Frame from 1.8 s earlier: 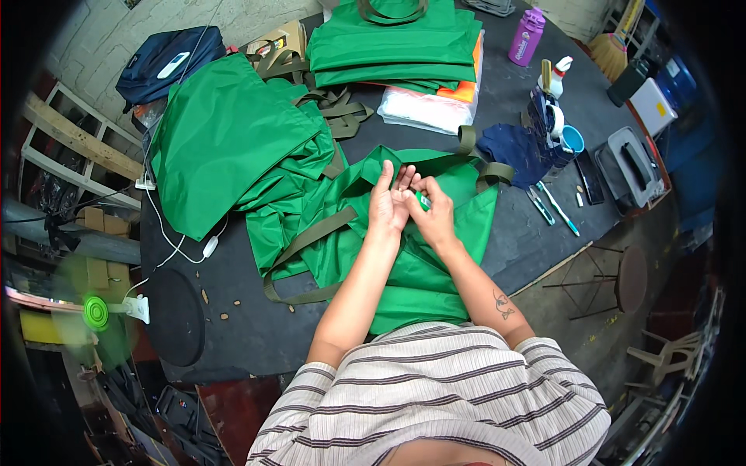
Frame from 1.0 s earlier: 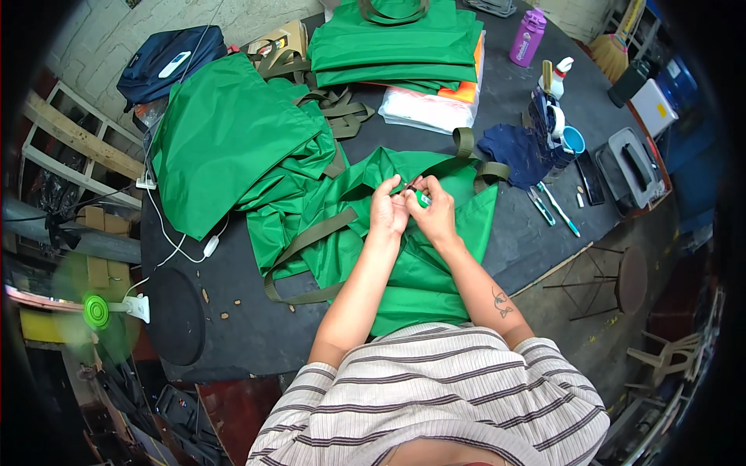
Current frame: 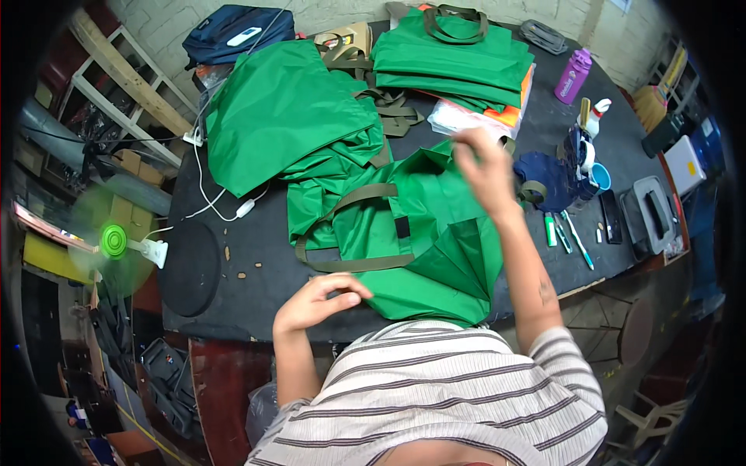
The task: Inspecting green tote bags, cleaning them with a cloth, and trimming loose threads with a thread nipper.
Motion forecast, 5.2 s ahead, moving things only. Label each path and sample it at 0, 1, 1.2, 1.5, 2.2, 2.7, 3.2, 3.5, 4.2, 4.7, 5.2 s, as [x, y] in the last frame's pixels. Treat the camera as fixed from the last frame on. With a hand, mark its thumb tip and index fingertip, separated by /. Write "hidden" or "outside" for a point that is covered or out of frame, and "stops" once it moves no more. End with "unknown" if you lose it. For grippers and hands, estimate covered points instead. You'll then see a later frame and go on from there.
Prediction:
green PROGEAR tote bag: [427, 239] [517, 80] [526, 57] outside [427, 178] [426, 184] [435, 187] [436, 189] [447, 190] [445, 198] [439, 205]
left hand: [358, 301]/[367, 295] [351, 86]/[339, 83] [383, 71]/[347, 65] outside [346, 239]/[345, 221] [377, 240]/[375, 218] [354, 255]/[331, 222] [347, 248]/[343, 250] [352, 248]/[349, 239] [347, 267]/[343, 255] [442, 270]/[446, 247]
right hand: [457, 152]/[455, 139] outside outside outside [512, 229]/[511, 212] [505, 227]/[506, 223] [541, 232]/[539, 230] [540, 237]/[541, 239] [543, 244]/[546, 236] [552, 261]/[547, 248] [546, 183]/[554, 182]

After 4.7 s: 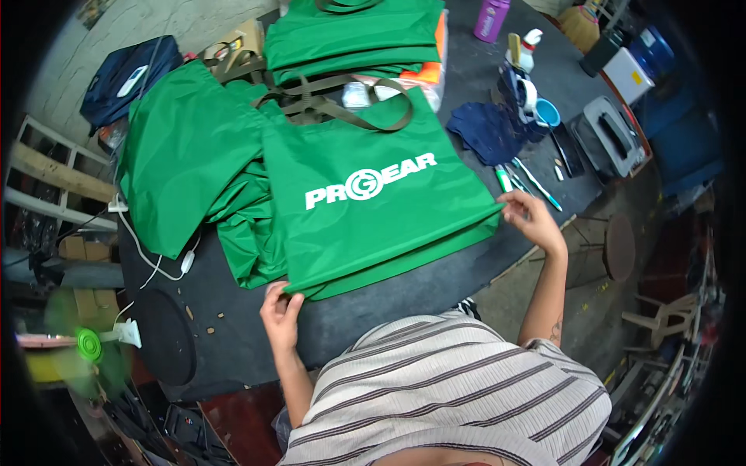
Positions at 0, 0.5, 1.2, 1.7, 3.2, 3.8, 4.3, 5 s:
green PROGEAR tote bag: [371, 196] [364, 210] [364, 210] [364, 210] [380, 224] stops
dark blue cloth: [484, 132] [480, 119] [414, 167] [419, 199] [479, 132] stops
left hand: [299, 295]/[291, 285] [394, 269]/[390, 245] [396, 277]/[389, 280] [392, 289]/[391, 291] [389, 217]/[390, 215] [372, 135]/[370, 129] [339, 127]/[336, 119] [206, 133]/[215, 122]
right hand: [512, 215]/[502, 204] [483, 131]/[491, 127] [419, 192]/[411, 186] [416, 228]/[417, 221] [499, 159]/[500, 143] [500, 197]/[508, 182] [501, 195]/[508, 181] [405, 229]/[394, 195]

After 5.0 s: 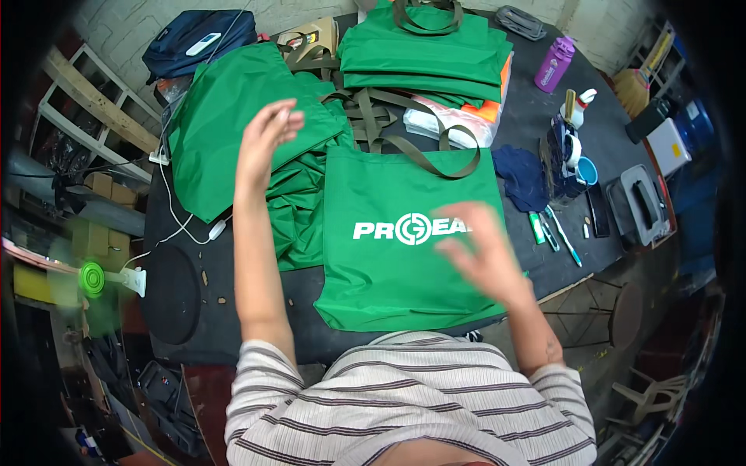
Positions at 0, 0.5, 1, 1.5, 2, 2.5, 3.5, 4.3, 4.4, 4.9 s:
green PROGEAR tote bag: [413, 239] [416, 197] [453, 49] [436, 60] outside [430, 214] [434, 212] [429, 224] [426, 228] [421, 219]
left hand: [284, 111]/[293, 104] [310, 294]/[320, 296] [251, 128]/[298, 111] [287, 21]/[279, 38] unknown
right hand: [445, 249]/[445, 215] [354, 84]/[360, 81] outside outside unknown

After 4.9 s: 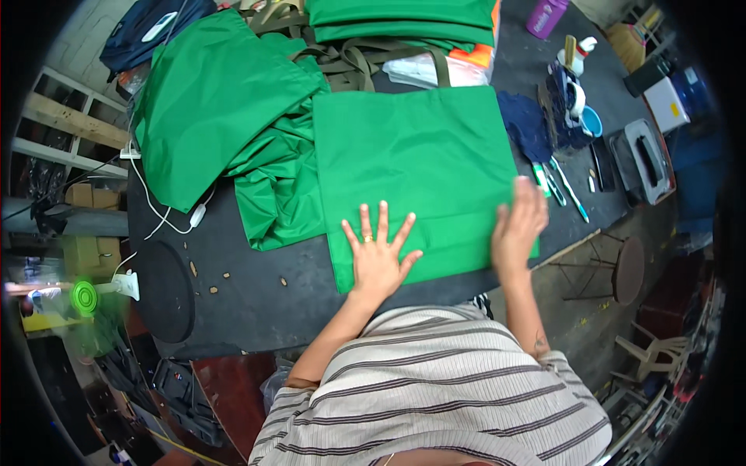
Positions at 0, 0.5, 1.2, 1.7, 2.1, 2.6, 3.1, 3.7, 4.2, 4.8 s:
teal thread nipper: [555, 188] [555, 188] [555, 188] [559, 180] [562, 174] [518, 129] [374, 104] [370, 104] [557, 156] [563, 211]
left hand: [420, 252]/[412, 217] [422, 253]/[414, 216] [429, 250]/[419, 212] [428, 248]/[419, 210] [350, 135]/[336, 116] [345, 100]/[342, 97] [347, 104]/[346, 100] [348, 103]/[347, 100] [295, 201]/[289, 189] [408, 259]/[403, 222]
right hand: [500, 207]/[515, 181] [447, 188]/[468, 152] [515, 150]/[519, 138] [537, 174]/[543, 154] [560, 192]/[564, 182] [510, 134]/[519, 121] [371, 115]/[372, 100] [371, 112]/[372, 102] [549, 162]/[555, 157] [494, 221]/[504, 190]

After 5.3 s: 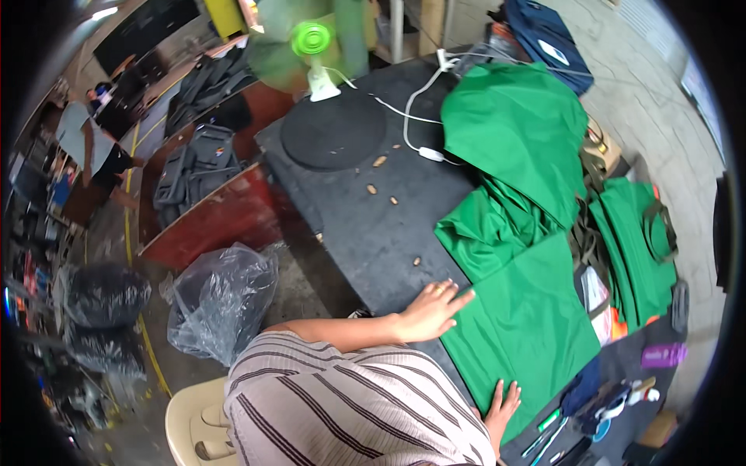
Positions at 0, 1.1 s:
green PROGEAR tote bag: [522, 332] [685, 241]
left hand: [452, 322]/[471, 293] [697, 144]/[701, 142]

